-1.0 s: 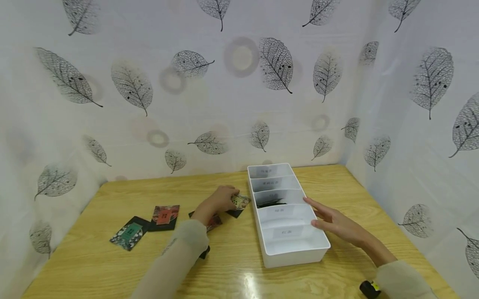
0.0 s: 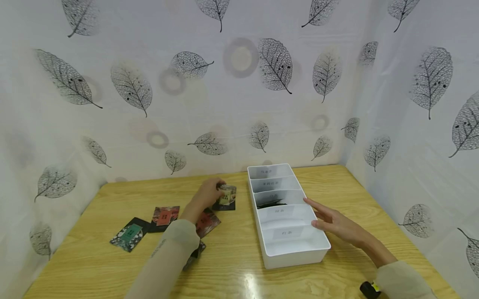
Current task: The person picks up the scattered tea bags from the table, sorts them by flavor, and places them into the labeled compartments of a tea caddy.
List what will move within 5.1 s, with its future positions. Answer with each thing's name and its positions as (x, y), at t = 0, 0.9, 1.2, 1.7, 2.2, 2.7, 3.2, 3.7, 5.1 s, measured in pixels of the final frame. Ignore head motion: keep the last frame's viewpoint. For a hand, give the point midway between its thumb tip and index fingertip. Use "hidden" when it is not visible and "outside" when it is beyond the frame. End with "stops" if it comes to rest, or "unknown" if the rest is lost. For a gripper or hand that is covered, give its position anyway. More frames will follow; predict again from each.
yellow and black tea bag: (225, 198) (228, 184) (236, 174) (260, 163) (265, 177) (267, 177) (264, 177) stops
left hand: (225, 189) (221, 177) (229, 168) (252, 164) (257, 179) (255, 179) (254, 179) (243, 174) (176, 230)

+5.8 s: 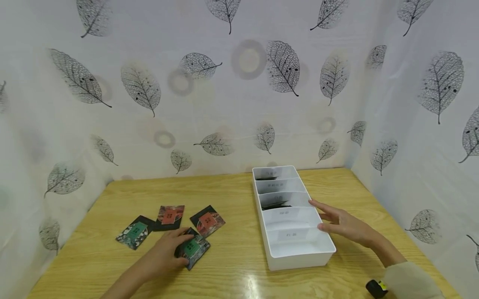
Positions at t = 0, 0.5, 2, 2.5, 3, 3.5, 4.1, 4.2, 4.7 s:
green and black tea bag: (192, 248) (193, 250) (189, 252) (197, 243) (214, 219) (234, 211) (271, 201) (278, 202) (286, 225)
left hand: (192, 250) (193, 252) (198, 244) (198, 228) (207, 208) (226, 201) (264, 196) (270, 198) (278, 225)

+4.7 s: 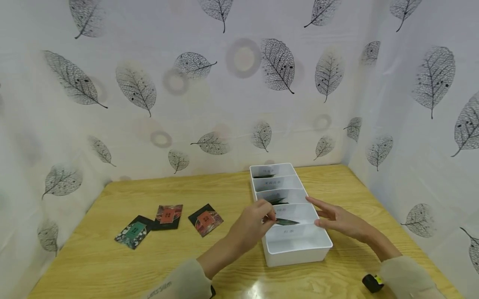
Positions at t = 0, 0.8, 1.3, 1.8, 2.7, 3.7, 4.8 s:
left hand: (275, 222) (269, 225) (266, 224) (236, 211) (189, 215) (207, 220) (212, 208)

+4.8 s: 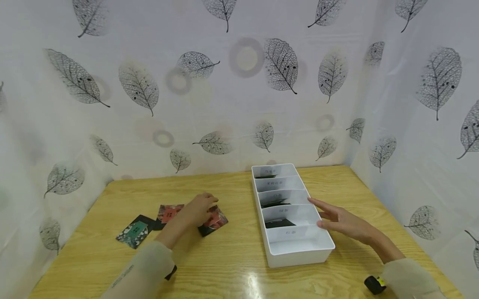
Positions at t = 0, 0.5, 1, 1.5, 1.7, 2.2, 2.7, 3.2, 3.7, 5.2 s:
red and black tea bag: (212, 221) (209, 221) (205, 225) (203, 222) (204, 215) (212, 208) (226, 210) (253, 215) (283, 220) (288, 247)
left hand: (214, 208) (214, 212) (206, 218) (203, 210) (203, 204) (206, 198) (219, 200) (245, 203) (274, 217) (276, 244)

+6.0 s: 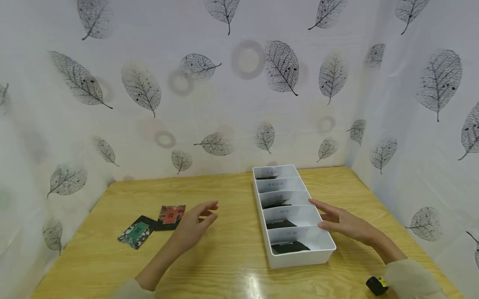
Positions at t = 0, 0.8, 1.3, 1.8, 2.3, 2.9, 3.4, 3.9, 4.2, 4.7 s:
red and black tea bag: (170, 217) (170, 217) (172, 218) (177, 212) (183, 207) (190, 204) (196, 200) (202, 202) (227, 205) (269, 220)
left hand: (217, 209) (166, 199) (167, 207) unknown

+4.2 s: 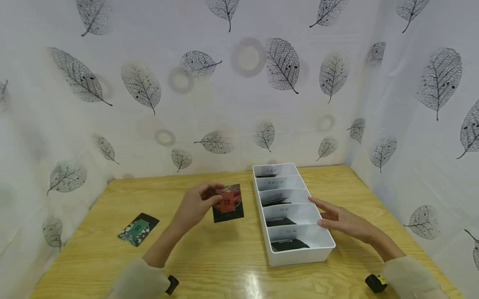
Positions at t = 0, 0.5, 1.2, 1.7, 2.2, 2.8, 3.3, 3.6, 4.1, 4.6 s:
red and black tea bag: (228, 203) (269, 218) (301, 244) (297, 245) (293, 244) (288, 245) stops
left hand: (222, 193) (266, 214) (294, 248) (288, 250) (281, 250) (274, 237) (235, 214) (208, 207) (166, 206) (141, 215)

